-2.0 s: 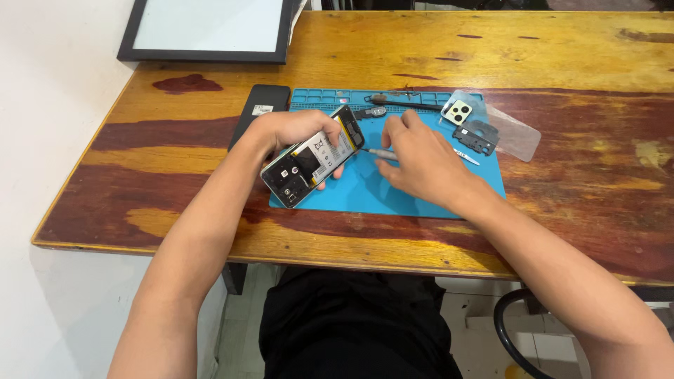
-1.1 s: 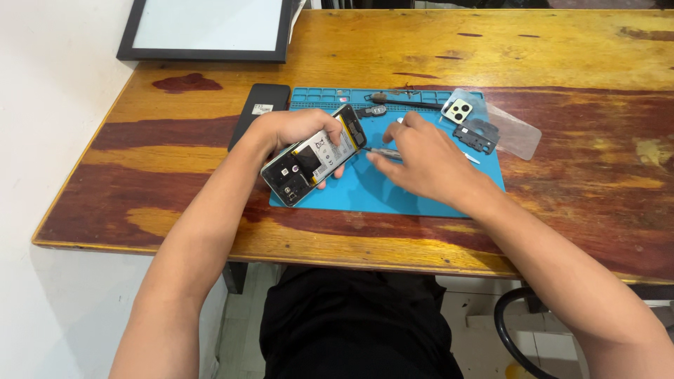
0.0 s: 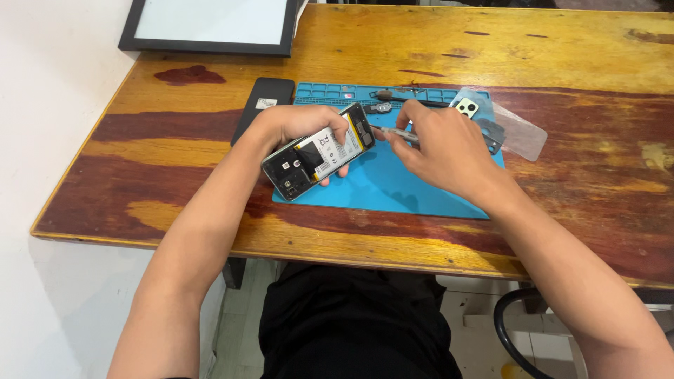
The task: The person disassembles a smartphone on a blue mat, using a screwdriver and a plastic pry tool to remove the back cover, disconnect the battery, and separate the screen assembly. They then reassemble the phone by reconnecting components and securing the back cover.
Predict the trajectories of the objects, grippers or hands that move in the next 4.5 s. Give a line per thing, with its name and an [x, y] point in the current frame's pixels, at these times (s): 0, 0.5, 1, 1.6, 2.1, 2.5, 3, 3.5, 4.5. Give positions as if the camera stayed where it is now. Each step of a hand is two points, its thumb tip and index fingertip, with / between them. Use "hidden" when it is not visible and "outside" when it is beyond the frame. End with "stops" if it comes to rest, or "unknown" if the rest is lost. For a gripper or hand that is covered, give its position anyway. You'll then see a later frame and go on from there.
opened smartphone: [318, 153] [318, 152] [318, 151] [318, 153] [318, 154] [346, 148] [339, 138] [341, 124] [328, 119]
silver precision screwdriver: [405, 136] [405, 135] [411, 131] [408, 128] [407, 126] [416, 95] [414, 99] [421, 80] [395, 107]
left hand: [341, 141]/[351, 152] [341, 140]/[351, 150] [341, 141]/[353, 148] [343, 141]/[366, 147] [345, 142]/[351, 157] [356, 157]/[339, 150] [360, 149]/[353, 138] [365, 141]/[361, 108] [349, 117]/[367, 109]
right hand: [389, 137]/[407, 129] [382, 135]/[403, 129] [388, 127]/[402, 122] [385, 125]/[401, 124] [383, 118]/[399, 121] [402, 92]/[417, 121] [389, 115]/[418, 126] [389, 114]/[427, 106] [389, 102]/[398, 114]

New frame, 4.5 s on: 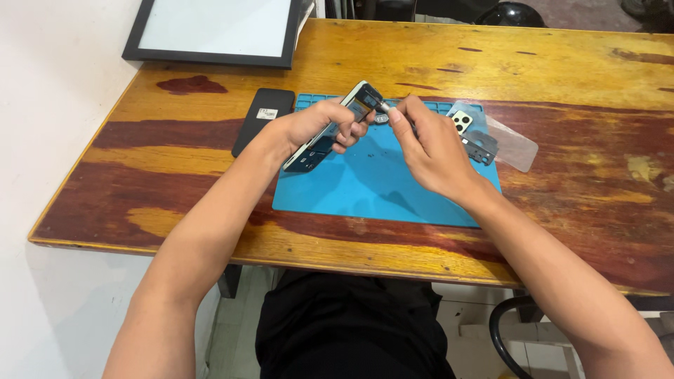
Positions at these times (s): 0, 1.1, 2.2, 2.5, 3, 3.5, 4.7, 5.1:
opened smartphone: [332, 127] [333, 128] [334, 128] [333, 128] [333, 133] [327, 140] [327, 139] [318, 125]
left hand: [352, 126]/[369, 119] [351, 131]/[368, 121] [354, 126]/[369, 120] [355, 127]/[368, 120] [359, 132]/[366, 120] [358, 131]/[350, 136] [354, 146]/[360, 130] [332, 124]/[356, 122]
right hand: [392, 112]/[399, 124] [383, 120]/[398, 118] [387, 115]/[395, 123] [387, 115]/[395, 124] [402, 107]/[396, 139] [387, 128]/[408, 118] [403, 104]/[405, 121] [385, 123]/[392, 127]

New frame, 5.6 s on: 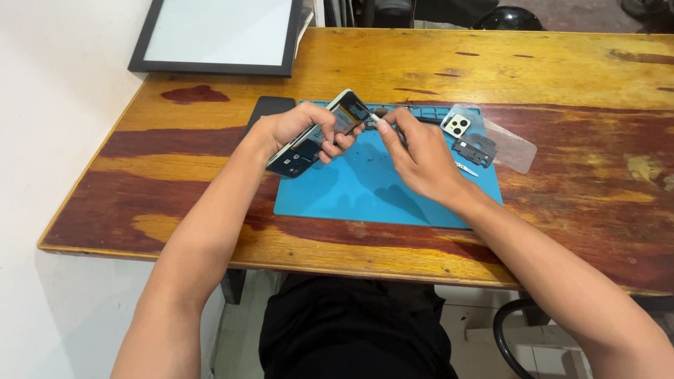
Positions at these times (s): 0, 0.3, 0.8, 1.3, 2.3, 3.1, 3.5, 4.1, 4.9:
opened smartphone: [318, 134] [318, 134] [317, 133] [324, 136] [316, 122] [314, 119] [319, 124] stops
silver precision screwdriver: [390, 127] [389, 127] [389, 126] [411, 101] [393, 125] stops
left hand: [332, 132]/[356, 132] [334, 133]/[357, 132] [332, 132]/[355, 131] [340, 155]/[345, 111] [312, 120]/[350, 111] [308, 112]/[346, 108] [322, 122]/[357, 116] stops
right hand: [380, 126]/[386, 129] [380, 126]/[386, 129] [380, 124]/[386, 127] [422, 92]/[416, 112] [383, 123]/[392, 128] [381, 127]/[388, 124] [382, 125]/[388, 122] [383, 125]/[386, 125] [382, 126]/[387, 128]

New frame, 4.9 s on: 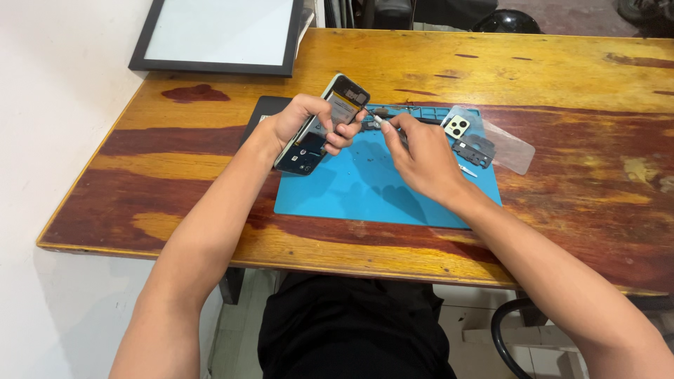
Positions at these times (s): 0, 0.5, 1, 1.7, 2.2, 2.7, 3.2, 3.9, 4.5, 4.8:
opened smartphone: [321, 124] [321, 124] [323, 125] [326, 129] [326, 129] [327, 132] [330, 135] [325, 141] [310, 136] [310, 139]
silver precision screwdriver: [392, 127] [393, 128] [394, 130] [395, 130] [392, 128] [397, 126] [401, 133] [416, 124] [408, 162] [417, 156]
left hand: [327, 122]/[357, 116] [324, 123]/[363, 118] [328, 122]/[363, 118] [344, 132]/[370, 126] [344, 126]/[366, 122] [352, 127]/[365, 125] [352, 129]/[366, 127] [353, 144]/[364, 130] [324, 148]/[321, 118] [324, 151]/[321, 120]
right hand: [382, 127]/[388, 129] [387, 124]/[390, 130] [386, 128]/[391, 132] [382, 135]/[403, 125] [385, 116]/[391, 125] [388, 127]/[398, 135] [391, 137]/[406, 127] [406, 129]/[415, 124] [401, 171]/[380, 159] [411, 163]/[410, 155]

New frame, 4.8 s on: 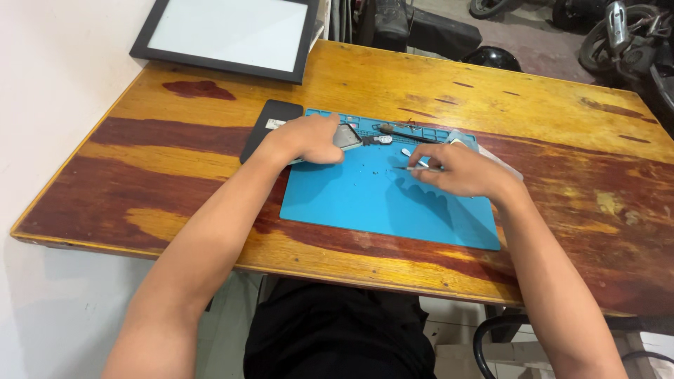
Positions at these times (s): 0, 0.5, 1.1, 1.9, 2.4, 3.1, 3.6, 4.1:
opened smartphone: [318, 144] [320, 149] [319, 151] [331, 160] [325, 153] stops
silver precision screwdriver: [423, 169] [458, 162] hidden hidden hidden hidden hidden hidden
small thin metal-handled brush: [420, 162] [420, 162] [440, 170] [442, 142] [407, 148] [440, 143] [384, 183] [401, 172]
left hand: [333, 157]/[329, 127] [332, 163]/[331, 121] [329, 165]/[328, 127] [341, 174]/[361, 139] [340, 169]/[346, 126] [337, 168]/[346, 125] stops
right hand: [418, 176]/[416, 168] [444, 163]/[450, 148] [428, 175]/[429, 166] [424, 146]/[425, 140] [385, 156]/[383, 143] [430, 146]/[429, 135] [384, 195]/[376, 181] [400, 180]/[394, 172]

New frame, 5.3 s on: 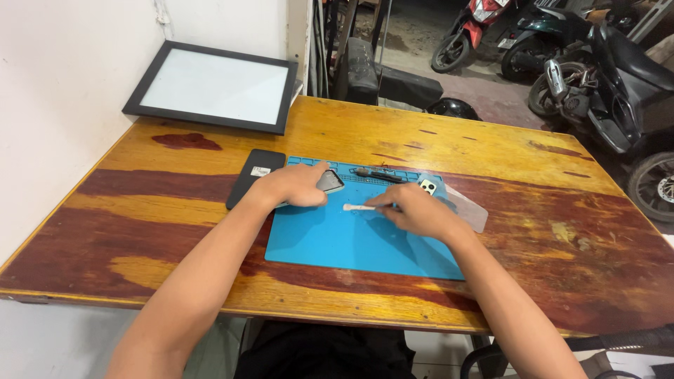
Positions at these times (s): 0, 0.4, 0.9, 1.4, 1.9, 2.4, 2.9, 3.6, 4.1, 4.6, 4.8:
small thin metal-handled brush: [375, 208] [413, 174] [355, 227] [361, 211] [365, 196] [360, 204] [357, 217] [355, 195] [359, 188] [373, 192] [373, 190]
right hand: [383, 213]/[366, 203] [418, 179]/[415, 173] [366, 230]/[352, 227] [372, 215]/[361, 211] [374, 201]/[365, 195] [368, 211]/[360, 204] [368, 224]/[360, 218] [359, 201]/[353, 194] [366, 195]/[359, 190] [385, 198]/[384, 193] [396, 192]/[392, 191]

